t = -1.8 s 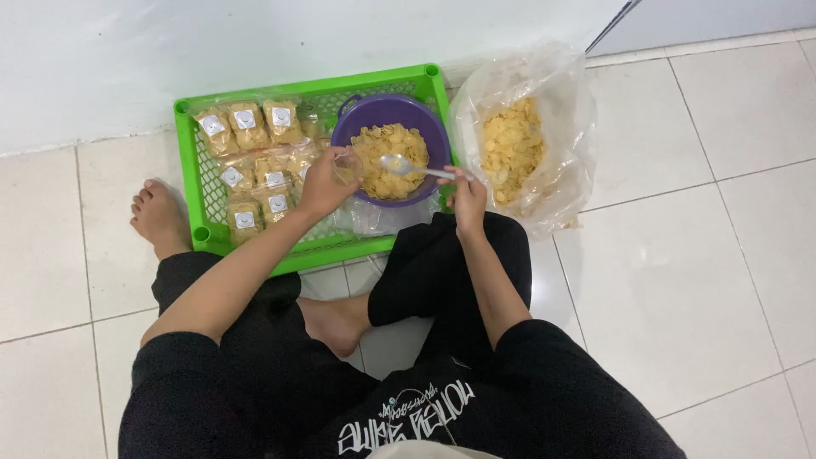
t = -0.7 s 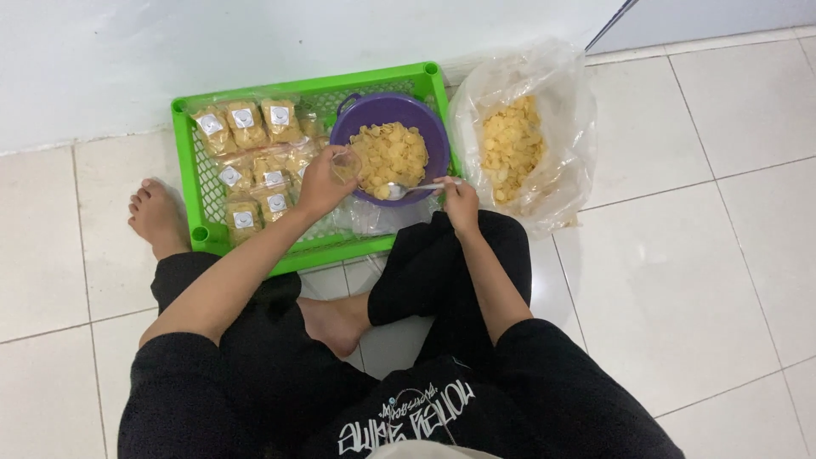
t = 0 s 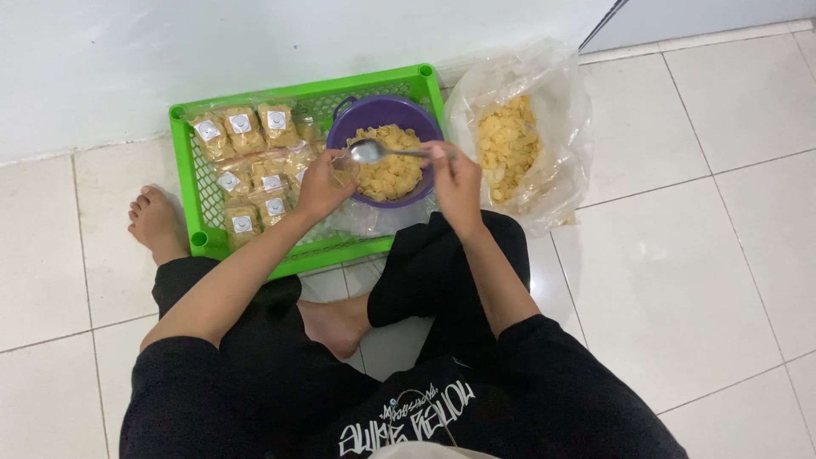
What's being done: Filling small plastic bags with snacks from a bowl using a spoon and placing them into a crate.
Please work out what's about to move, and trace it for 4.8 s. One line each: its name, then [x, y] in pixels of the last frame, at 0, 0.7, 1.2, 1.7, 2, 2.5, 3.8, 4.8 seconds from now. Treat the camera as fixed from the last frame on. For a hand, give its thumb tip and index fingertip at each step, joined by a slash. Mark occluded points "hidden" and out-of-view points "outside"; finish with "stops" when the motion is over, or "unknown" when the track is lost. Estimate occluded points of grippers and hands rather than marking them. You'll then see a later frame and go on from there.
metal spoon: [388, 152] [403, 187] [410, 183] [398, 191] [416, 161] [405, 141] [402, 150] [407, 190]
right hand: [436, 147]/[419, 147] [439, 175]/[425, 178] [426, 177]/[421, 177] [437, 187]/[425, 184] [462, 164]/[445, 159] [443, 156]/[429, 147] [451, 148]/[432, 144] [442, 185]/[427, 184]

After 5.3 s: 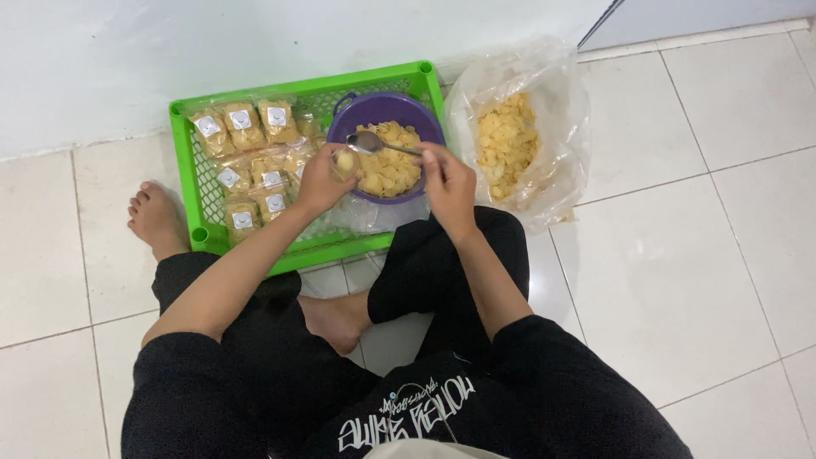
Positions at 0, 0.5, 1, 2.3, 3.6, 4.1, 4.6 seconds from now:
metal spoon: [389, 147] [408, 187] [416, 183] [408, 188] [404, 187] [385, 154] [406, 188]
right hand: [429, 151]/[417, 145] [422, 176]/[418, 179] [452, 176]/[436, 177] [444, 173]/[431, 178] [442, 180]/[427, 181] [419, 156]/[409, 149] [428, 178]/[420, 180]

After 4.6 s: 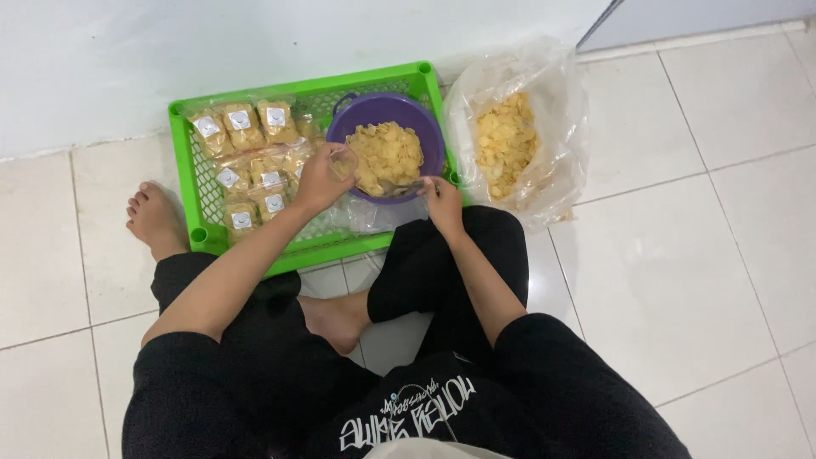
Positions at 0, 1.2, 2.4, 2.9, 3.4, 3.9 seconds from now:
metal spoon: [405, 186] [388, 146] [422, 169] [414, 186] [402, 187] [408, 187]
right hand: [428, 176]/[420, 178] [432, 149]/[417, 144] [463, 169]/[448, 165] [427, 174]/[423, 176] [434, 179]/[421, 180] [440, 175]/[427, 182]

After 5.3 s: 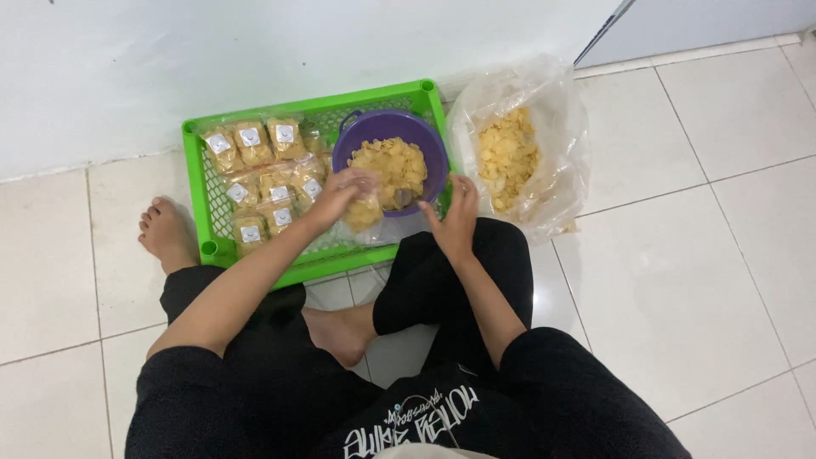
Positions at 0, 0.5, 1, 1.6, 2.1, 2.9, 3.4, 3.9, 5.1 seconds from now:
small clear plastic snack bag: [361, 204] [401, 189] [402, 183] [385, 196] [331, 226] [334, 223] [338, 224] [379, 181] [397, 176]
left hand: [364, 192]/[377, 177] [401, 214]/[401, 195] [414, 205]/[405, 174] [385, 219]/[389, 189] [316, 247]/[317, 203] [329, 235]/[329, 197] [336, 235]/[337, 197] [380, 176]/[377, 172] [393, 192]/[387, 182]
right hand: [421, 200]/[452, 171] [393, 214]/[401, 208] [402, 201]/[408, 187] [385, 215]/[403, 171] [348, 238]/[349, 235] [341, 223]/[345, 225] [343, 228]/[348, 227] [374, 207]/[383, 199] [395, 205]/[398, 199]

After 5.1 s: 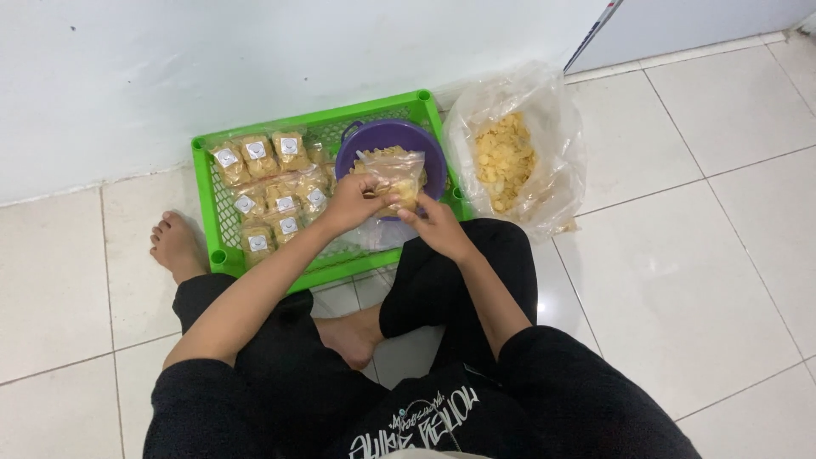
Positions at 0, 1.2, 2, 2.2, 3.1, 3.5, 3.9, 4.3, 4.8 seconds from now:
metal spoon: [365, 173] [365, 173] [369, 165] [366, 160] [414, 174] [419, 176] [426, 164] [410, 133] [422, 149]
small clear plastic snack bag: [398, 182] [375, 200] [329, 181] [333, 181] [338, 186] [341, 187] [343, 188] stops
left hand: [394, 198]/[388, 189] [392, 209]/[379, 188] [350, 187]/[331, 177] [355, 188]/[337, 174] [356, 197]/[342, 180] [360, 199]/[345, 181] [360, 201]/[347, 182] [366, 205]/[355, 185] [365, 197]/[352, 180]
right hand: [396, 209]/[399, 204] [366, 208]/[375, 199] [387, 188]/[392, 183] [384, 178]/[387, 180] [425, 184]/[429, 188] [428, 175]/[428, 191] [450, 166]/[436, 169] [434, 148]/[422, 151] [430, 159]/[434, 172]

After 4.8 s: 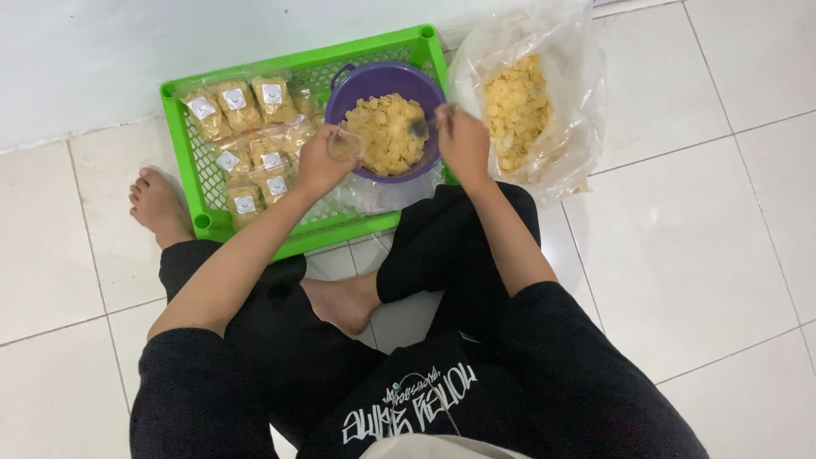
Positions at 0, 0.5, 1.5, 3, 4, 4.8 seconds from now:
metal spoon: [428, 124] [418, 154] [402, 117] [415, 159] [419, 157] [392, 126]
right hand: [436, 114]/[440, 128] [442, 144]/[429, 147] [430, 110]/[415, 130] [432, 140]/[432, 161] [438, 136]/[433, 158] [420, 118]/[406, 132]

